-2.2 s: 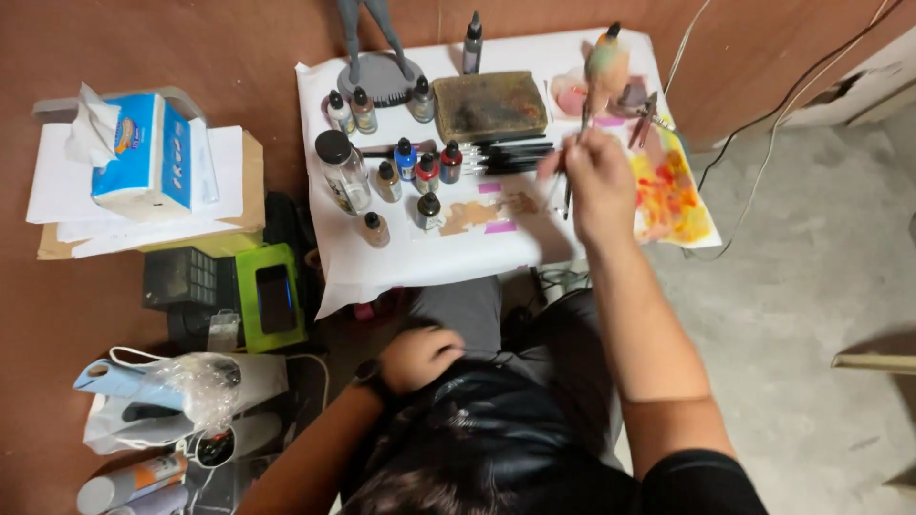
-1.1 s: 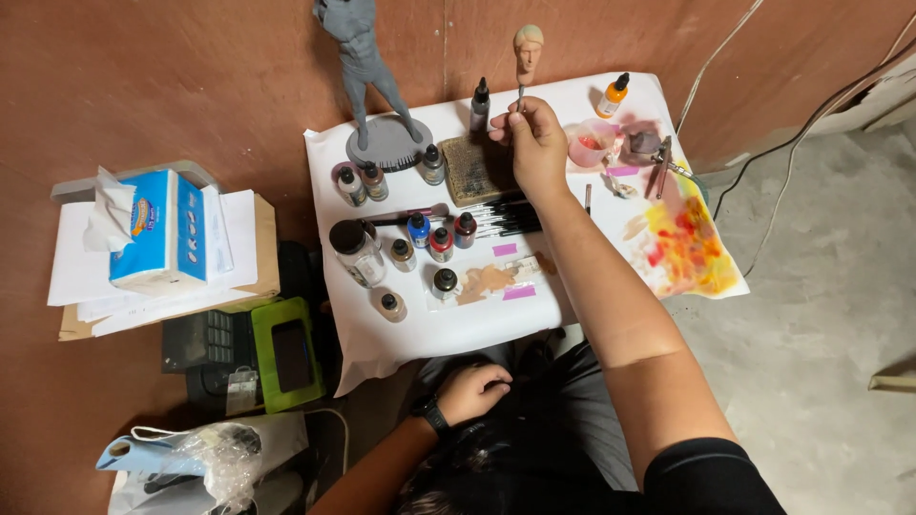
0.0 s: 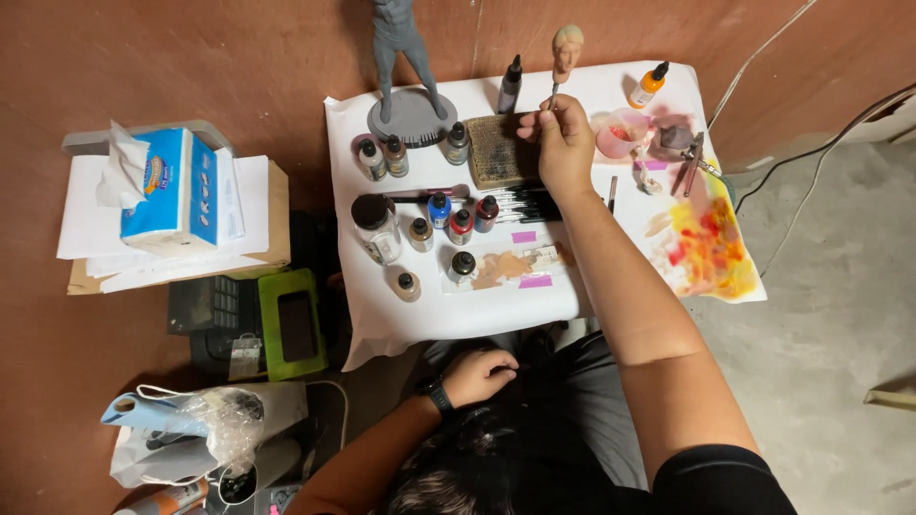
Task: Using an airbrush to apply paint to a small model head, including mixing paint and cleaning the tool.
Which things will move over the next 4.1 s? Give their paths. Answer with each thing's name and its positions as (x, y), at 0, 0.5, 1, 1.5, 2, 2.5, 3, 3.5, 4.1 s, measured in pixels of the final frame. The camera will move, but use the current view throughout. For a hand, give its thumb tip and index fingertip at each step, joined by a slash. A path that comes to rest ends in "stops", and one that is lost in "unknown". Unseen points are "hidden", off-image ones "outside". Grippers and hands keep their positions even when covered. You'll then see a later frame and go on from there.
small model head on a stick: (565, 54) (574, 63) (568, 68) (565, 67) (567, 55) (570, 51) (580, 42) (565, 41) (562, 56)
right hand: (547, 110)/(544, 111) (548, 117)/(549, 114) (546, 118)/(550, 112) (545, 119)/(541, 118) (540, 127)/(532, 125) (544, 125)/(535, 127) (548, 120)/(540, 123) (543, 125)/(536, 131) (538, 130)/(531, 136)

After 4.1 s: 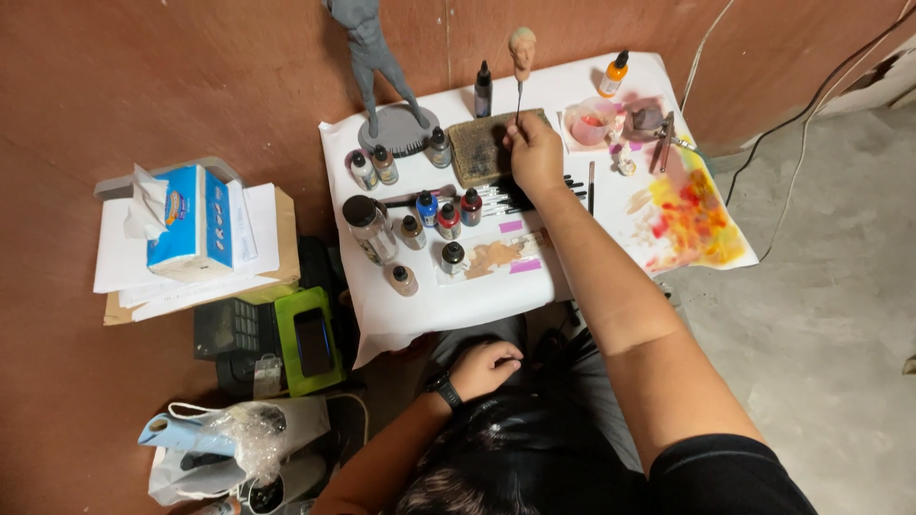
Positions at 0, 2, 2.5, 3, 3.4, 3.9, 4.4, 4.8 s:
right hand: (511, 126)/(506, 132) (632, 356)/(632, 366) (616, 374)/(605, 364) (604, 370)/(598, 364) (617, 360)/(609, 366) (547, 331)/(565, 349) (533, 332)/(540, 345) (534, 333)/(541, 345)

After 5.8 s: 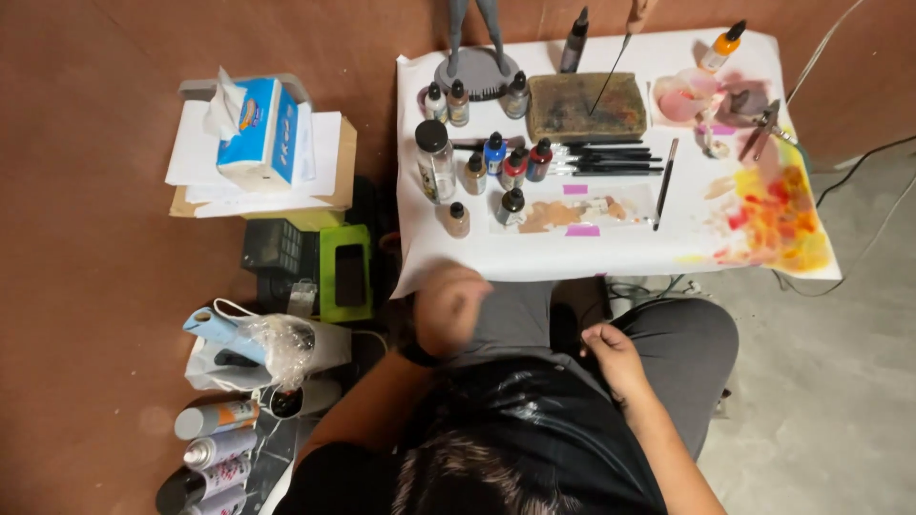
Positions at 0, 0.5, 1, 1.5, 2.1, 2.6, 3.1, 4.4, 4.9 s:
left hand: (473, 281)/(491, 276) (424, 225)/(422, 217) (507, 323)/(515, 322) (520, 322)/(511, 328) (228, 409)/(256, 393) (308, 433)/(329, 432) (482, 358)/(487, 327) (502, 314)/(494, 305) (666, 383)/(697, 337)
right hand: (586, 336)/(581, 338) (582, 339)/(577, 335) (645, 341)/(637, 324) (675, 337)/(670, 338) (625, 318)/(627, 309) (637, 316)/(657, 306) (643, 381)/(641, 392) (718, 373)/(724, 377) (699, 370)/(710, 363)

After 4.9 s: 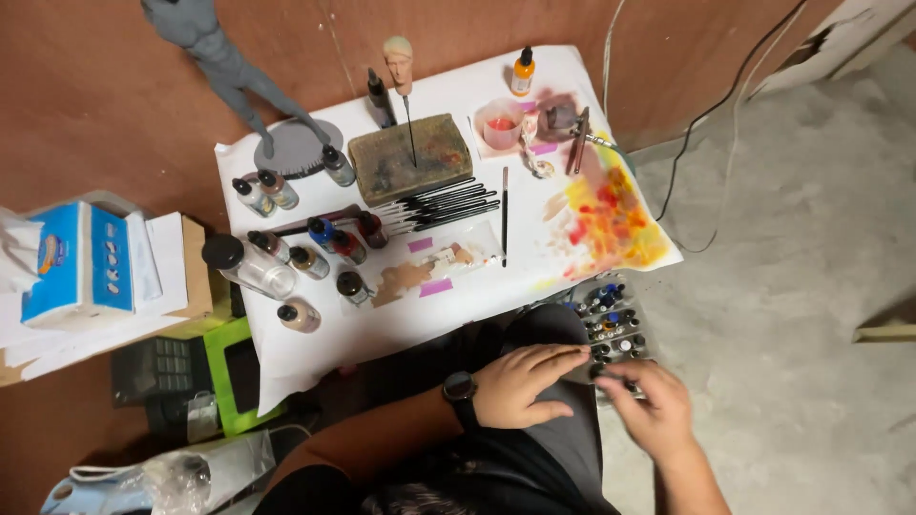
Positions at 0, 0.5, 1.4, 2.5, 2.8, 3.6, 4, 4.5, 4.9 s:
airbrush with dark red handle: (580, 137) (580, 137) (650, 129) (648, 390) (634, 390) (638, 401) (634, 398) (650, 388) (663, 396)
clear dropper bottle with white label: (615, 378) (444, 370) (449, 367) (586, 369) (582, 375) (578, 406) (568, 415) (576, 367) (558, 349)
left hand: (568, 411)/(584, 357) (449, 381)/(458, 359) (451, 380)/(460, 356) (583, 384)/(591, 350) (583, 396)/(585, 358) (579, 408)/(591, 406) (582, 399)/(598, 418) (576, 385)/(584, 358) (553, 363)/(561, 333)
right hand: (600, 382)/(607, 372) (600, 157)/(591, 136) (648, 166)/(643, 162) (611, 386)/(622, 373) (599, 378)/(606, 370) (607, 402)/(610, 384) (619, 397)/(611, 383) (634, 386)/(633, 368) (643, 393)/(641, 377)

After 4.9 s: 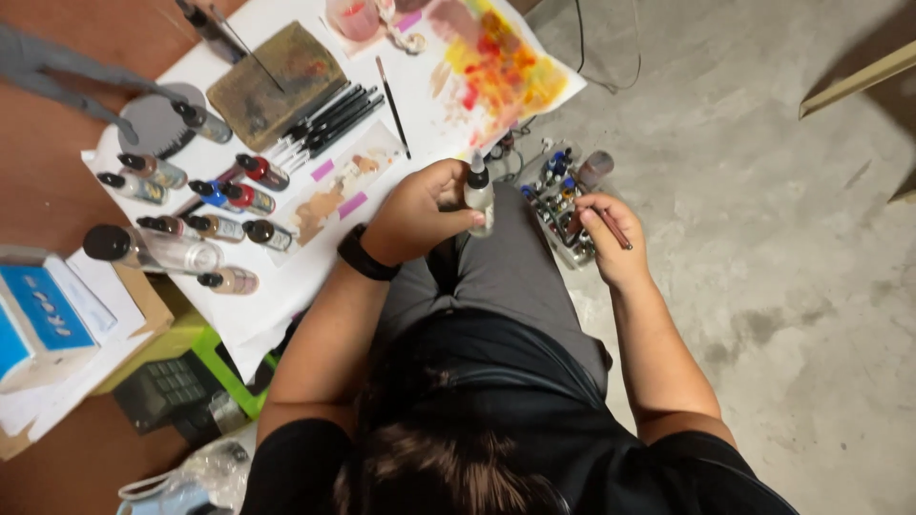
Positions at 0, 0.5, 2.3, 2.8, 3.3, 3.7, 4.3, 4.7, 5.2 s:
clear dropper bottle with white label: (478, 200) (474, 187) (492, 181) (494, 183) (479, 183) (481, 177) (491, 196) (480, 184) (489, 180)
left hand: (478, 215)/(476, 184) (480, 208)/(482, 174) (498, 200)/(493, 162) (494, 206)/(488, 169) (489, 204)/(483, 165) (482, 198)/(475, 158) (482, 204)/(482, 173) (487, 203)/(484, 171) (489, 202)/(487, 163)

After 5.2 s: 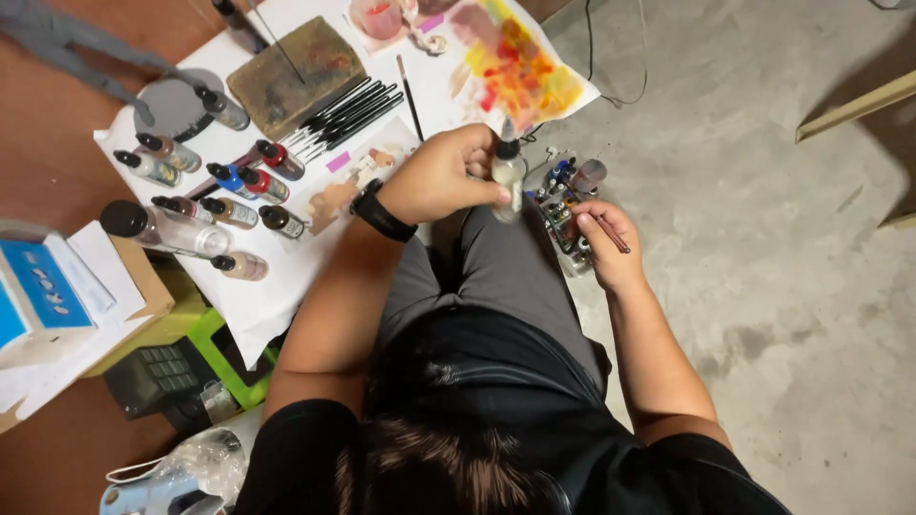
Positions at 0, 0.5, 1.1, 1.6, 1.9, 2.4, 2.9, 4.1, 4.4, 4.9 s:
airbrush with dark red handle: (595, 217) (597, 227) (597, 230) (587, 235) (585, 238) (582, 239) (583, 240) (586, 242) (589, 246) (600, 230)
clear dropper bottle with white label: (508, 182) (502, 179) (500, 182) (533, 171) (554, 167) hidden hidden hidden (545, 193) (549, 232)
left hand: (507, 203)/(506, 165) (495, 193)/(493, 161) (495, 198)/(495, 164) (520, 181)/(533, 154) (545, 160)/(559, 154) (580, 166)/(582, 162) (583, 175)/(583, 166) (581, 179)/(585, 169) (546, 208)/(555, 176) (556, 247)/(554, 214)
right hand: (582, 223)/(576, 214) (582, 225)/(577, 215) (582, 225)/(576, 216) (570, 228)/(568, 218) (567, 232)/(564, 222) (563, 233)/(561, 223) (565, 235)/(563, 224) (567, 237)/(564, 226) (568, 238)/(564, 229) (573, 223)/(572, 212)

